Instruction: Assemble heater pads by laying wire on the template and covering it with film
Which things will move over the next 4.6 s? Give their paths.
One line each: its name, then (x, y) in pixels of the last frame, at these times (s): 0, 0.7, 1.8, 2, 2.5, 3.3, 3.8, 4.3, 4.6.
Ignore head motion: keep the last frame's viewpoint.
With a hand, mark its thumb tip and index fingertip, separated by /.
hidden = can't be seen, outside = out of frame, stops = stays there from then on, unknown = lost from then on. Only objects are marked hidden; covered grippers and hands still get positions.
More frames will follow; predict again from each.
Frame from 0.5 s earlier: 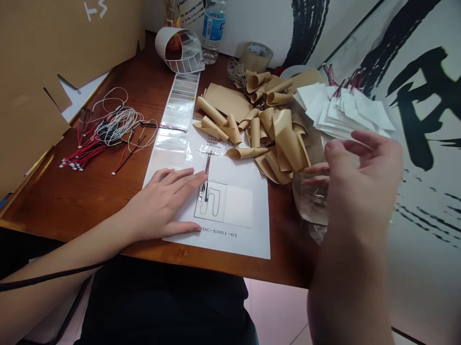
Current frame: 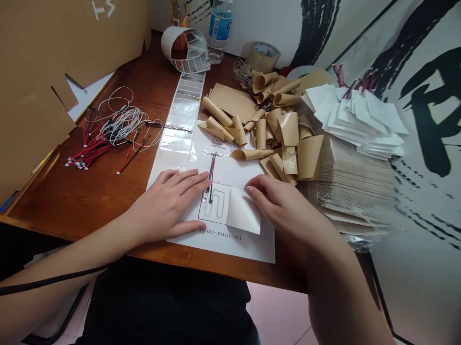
white heater pad with wire leads: (232, 207) (214, 202) (213, 202) (213, 201) (213, 202) (213, 202) (213, 201) (218, 202) (222, 205)
left hand: (207, 223)/(211, 183) (193, 197)/(201, 193) (198, 201)/(203, 187) (198, 202)/(204, 186) (198, 201)/(203, 186) (200, 202)/(206, 186) (203, 205)/(210, 187) (213, 206)/(214, 204) (228, 204)/(230, 200)
right hand: (245, 186)/(246, 194) (216, 211)/(218, 205) (210, 218)/(207, 198) (214, 217)/(208, 194) (212, 219)/(207, 196) (213, 218)/(204, 206) (210, 220)/(204, 211) (235, 199)/(229, 212) (241, 192)/(242, 218)

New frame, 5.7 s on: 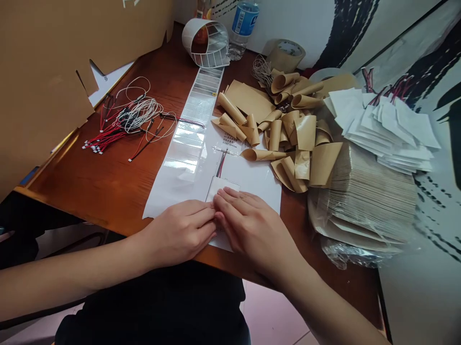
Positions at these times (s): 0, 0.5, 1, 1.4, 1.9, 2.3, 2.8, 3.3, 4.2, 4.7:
left hand: (217, 227)/(212, 227) (213, 226)/(214, 223) (218, 199)/(223, 195) (222, 200)/(224, 197) (212, 206)/(223, 200) (211, 219)/(221, 215) (202, 206)/(214, 198) (210, 203)/(213, 199) (223, 175)/(229, 170) (233, 151)/(241, 138)
right hand: (220, 211)/(213, 200) (219, 217)/(211, 197) (228, 235)/(215, 215) (227, 233)/(220, 209) (237, 211)/(226, 190) (227, 203)/(218, 178) (232, 219)/(218, 196) (227, 202)/(227, 194) (226, 188)/(229, 187) (228, 176)/(226, 182)

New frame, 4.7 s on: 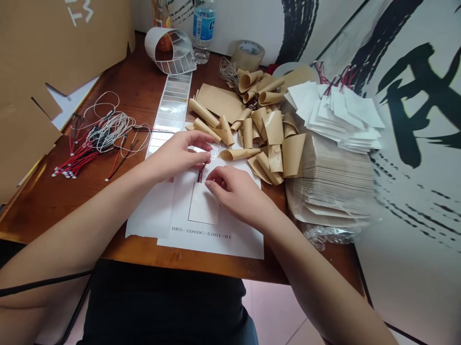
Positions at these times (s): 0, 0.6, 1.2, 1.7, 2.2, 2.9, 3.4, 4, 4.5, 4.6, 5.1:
white heater pad with wire leads: (205, 203) (204, 203) (204, 203) (203, 203) (203, 204) (204, 204) (211, 189) (223, 159) (210, 173) (207, 178) (213, 173)
left hand: (208, 158)/(214, 144) (212, 154)/(209, 160) (211, 175)/(209, 172) (202, 192)/(197, 189) (211, 192)/(199, 193) (214, 199)/(200, 196) (219, 194)/(213, 188) (223, 174)/(224, 163) (209, 164)/(211, 164) (210, 168)/(207, 171) (213, 159)/(213, 161)
right hand: (208, 182)/(207, 188) (203, 191)/(205, 186) (207, 184)/(205, 188) (207, 182)/(207, 187) (206, 190)/(212, 193) (201, 196)/(219, 196) (213, 173)/(224, 177) (216, 159)/(211, 156) (204, 177)/(200, 177) (203, 181)/(201, 182) (205, 183)/(198, 188)

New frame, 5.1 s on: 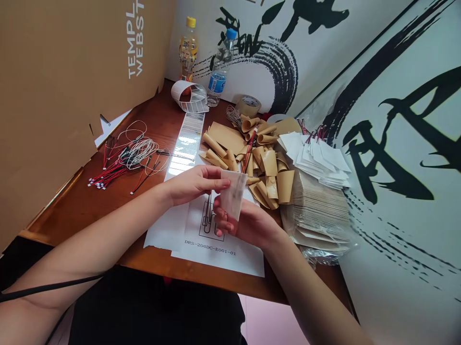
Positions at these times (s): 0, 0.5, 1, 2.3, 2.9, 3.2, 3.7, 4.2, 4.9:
white heater pad with wire leads: (232, 195) (344, 156) hidden hidden hidden hidden hidden hidden hidden
brown-backed adhesive film sheet: (227, 138) (227, 138) (227, 138) (218, 132) (227, 178) (233, 195) (233, 221) (228, 225) (227, 225)
left hand: (235, 184)/(231, 185) (219, 171)/(221, 168) (210, 161)/(214, 161) (198, 170)/(195, 161) (214, 170)/(214, 157) (222, 181)/(219, 179) (221, 205)/(221, 200) (213, 208)/(214, 207) (213, 208)/(210, 198)
right hand: (227, 201)/(218, 206) (345, 160)/(368, 162) unknown

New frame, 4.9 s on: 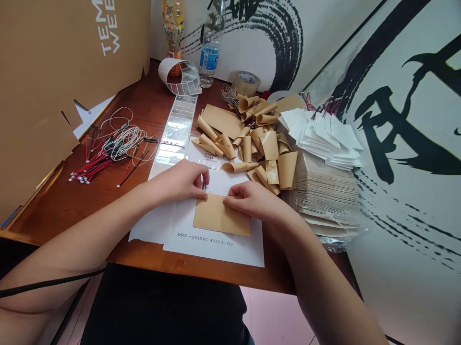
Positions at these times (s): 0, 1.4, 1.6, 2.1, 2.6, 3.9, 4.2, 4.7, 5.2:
left hand: (207, 198)/(203, 188) (206, 194)/(212, 191) (203, 182)/(205, 177) (206, 183)/(206, 184) (211, 209)/(214, 202) (225, 228)/(224, 226) (207, 189)/(209, 189) (207, 183)/(204, 185) (208, 185)/(206, 187)
right hand: (225, 204)/(234, 208) (220, 207)/(239, 209) (221, 207)/(238, 208) (223, 206)/(238, 209) (222, 206)/(240, 208) (232, 212)/(245, 205) (220, 211)/(222, 212) (203, 223)/(203, 229) (202, 224)/(205, 231)

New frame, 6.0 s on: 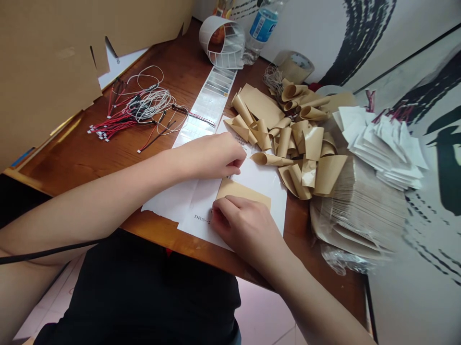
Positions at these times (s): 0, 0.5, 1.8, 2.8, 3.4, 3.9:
left hand: (234, 170)/(229, 173) (233, 170)/(228, 171) (213, 189)/(216, 194) (207, 203)/(212, 201) (213, 209)/(216, 207) (215, 208)/(216, 210)

